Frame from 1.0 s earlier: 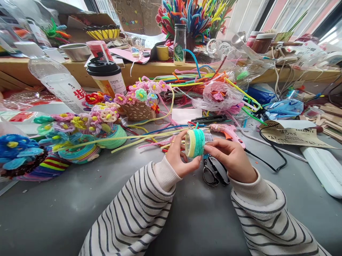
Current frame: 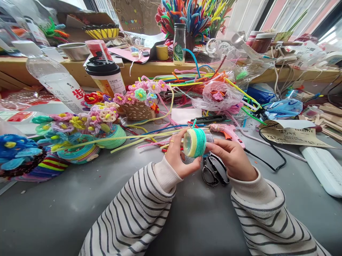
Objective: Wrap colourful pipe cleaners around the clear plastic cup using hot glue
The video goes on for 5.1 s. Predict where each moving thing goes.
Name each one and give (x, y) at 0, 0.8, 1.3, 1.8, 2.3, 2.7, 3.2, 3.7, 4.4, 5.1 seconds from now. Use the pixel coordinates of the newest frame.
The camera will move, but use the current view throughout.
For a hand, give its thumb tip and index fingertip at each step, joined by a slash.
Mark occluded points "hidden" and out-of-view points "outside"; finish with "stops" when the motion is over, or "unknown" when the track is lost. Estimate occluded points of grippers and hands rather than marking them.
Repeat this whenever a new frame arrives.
left hand: (198, 159)/(190, 130) (198, 158)/(188, 130) (198, 159)/(189, 129) (198, 158)/(189, 129) (198, 157)/(187, 130) (198, 156)/(187, 130) (198, 155)/(187, 129) (197, 156)/(186, 130) (198, 155)/(186, 129) (204, 152)/(187, 131)
right hand: (206, 146)/(203, 152) (206, 146)/(202, 151) (206, 146)/(204, 154) (205, 145)/(204, 154) (205, 145)/(201, 149) (203, 148)/(201, 147) (203, 148)/(203, 147) (203, 149)/(203, 147) (203, 148)/(203, 147) (210, 142)/(207, 144)

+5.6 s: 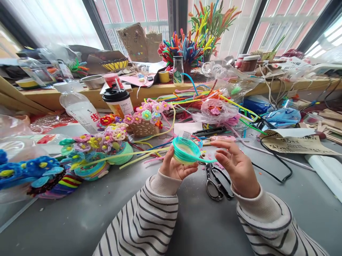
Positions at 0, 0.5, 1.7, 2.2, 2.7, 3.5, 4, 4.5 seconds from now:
clear plastic cup wrapped in teal and yellow pipe cleaners: (186, 149) (183, 147) (198, 157) (191, 147) (182, 141) (179, 140) (184, 142) (187, 143)
pink hot glue gun: (226, 141) (226, 141) (226, 141) (226, 141) (226, 142) (237, 127) (228, 134) (235, 136)
left hand: (172, 144)/(192, 151) (169, 145)/(189, 143) (205, 176)/(194, 143) (185, 153)/(189, 145) (167, 142)/(182, 141) (161, 142)/(182, 142) (170, 144)/(184, 142) (173, 148)/(185, 145)
right hand: (214, 154)/(211, 145) (214, 157)/(214, 163) (212, 153)/(215, 161) (224, 149)/(221, 151) (225, 150)/(235, 146) (231, 136)/(244, 130) (217, 146)/(236, 136) (223, 149)/(242, 139)

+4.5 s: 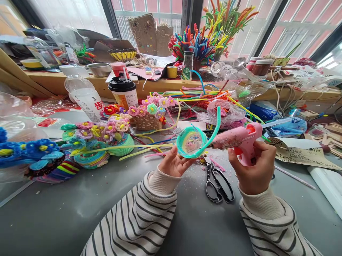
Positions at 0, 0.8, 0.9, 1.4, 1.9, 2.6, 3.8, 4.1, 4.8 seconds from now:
clear plastic cup wrapped in teal and yellow pipe cleaners: (191, 142) (192, 143) (192, 143) (193, 144) (193, 143) (192, 143) (193, 144) (193, 144) (196, 146)
pink hot glue gun: (242, 139) (246, 140) (246, 140) (250, 139) (251, 140) (256, 140) (261, 140) stops
left hand: (176, 145)/(189, 143) (176, 146)/(189, 140) (177, 146)/(190, 142) (178, 147)/(190, 144) (177, 146)/(190, 144) (178, 146)/(190, 141) (181, 148)/(192, 143) (181, 148)/(192, 144) (185, 151)/(195, 144)
right hand: (227, 151)/(249, 143) (230, 153)/(254, 146) (231, 153)/(255, 146) (233, 151)/(257, 145) (235, 151)/(258, 148) (239, 152)/(262, 150) (244, 151)/(267, 154) (244, 150)/(267, 153) (247, 149)/(269, 152)

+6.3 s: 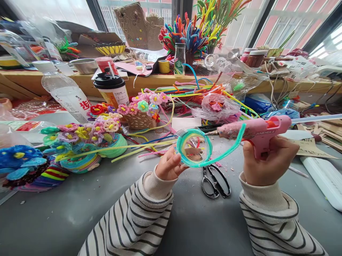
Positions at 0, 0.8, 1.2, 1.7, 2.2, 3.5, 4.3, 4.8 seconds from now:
clear plastic cup wrapped in teal and yellow pipe cleaners: (193, 148) (200, 155) (189, 149) (192, 160) (192, 175) (180, 140) (178, 141) (182, 142)
pink hot glue gun: (259, 131) (250, 129) (240, 130) (227, 143) stops
left hand: (182, 153)/(189, 141) (186, 162)/(195, 145) (166, 147)/(186, 146) (175, 150)/(187, 149) (183, 153)/(196, 163) (186, 152)/(169, 138) (188, 152)/(168, 137) (187, 152)/(173, 140)
right hand: (246, 143)/(265, 143) (239, 141)/(257, 137) (229, 139)/(245, 137) (232, 139)/(219, 134) (213, 169)/(206, 174) (219, 151)/(214, 140) (208, 161)/(199, 153) (207, 162)/(196, 153)

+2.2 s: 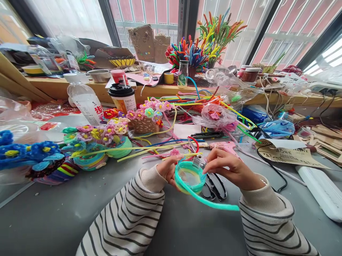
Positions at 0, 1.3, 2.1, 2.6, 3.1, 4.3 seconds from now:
clear plastic cup wrapped in teal and yellow pipe cleaners: (190, 176) (180, 144) (179, 144) (183, 145) (184, 147) (182, 150)
left hand: (183, 155)/(195, 165) (186, 154)/(171, 141) (188, 154)/(170, 141) (187, 154)/(175, 144) (186, 153)/(177, 146) (184, 150)/(177, 146)
right hand: (209, 170)/(203, 174) (215, 154)/(211, 145) (205, 164)/(197, 155) (204, 164)/(195, 154) (203, 164)/(194, 155) (198, 169)/(190, 161)

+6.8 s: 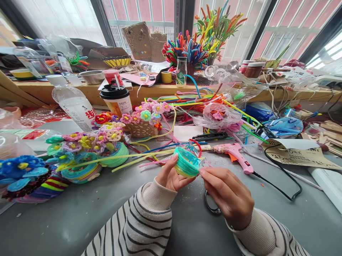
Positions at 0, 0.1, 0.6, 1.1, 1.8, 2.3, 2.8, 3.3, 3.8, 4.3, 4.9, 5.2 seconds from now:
clear plastic cup wrapped in teal and yellow pipe cleaners: (188, 161) (187, 161) (187, 158) (187, 158) (186, 160) (190, 164) (196, 173) (195, 173) (194, 169) (193, 166) (176, 152) (169, 150)
left hand: (178, 156)/(191, 155) (178, 155)/(190, 155) (178, 157)/(187, 151) (187, 164)/(189, 155) (185, 165)/(190, 154) (186, 166)/(196, 158) (194, 173)/(204, 172) (189, 163)/(203, 169) (188, 165)/(201, 164) (186, 165)/(198, 160) (168, 149)/(180, 145) (161, 148)/(171, 143)
right hand: (208, 180)/(199, 175) (208, 180)/(199, 175) (208, 178)/(200, 171) (207, 177)/(199, 173) (208, 178)/(199, 174) (207, 178)/(214, 157) (205, 189)/(207, 190) (208, 183)/(206, 184) (208, 182)/(205, 182) (208, 180)/(204, 171) (222, 158)/(221, 147) (230, 151)/(242, 147)

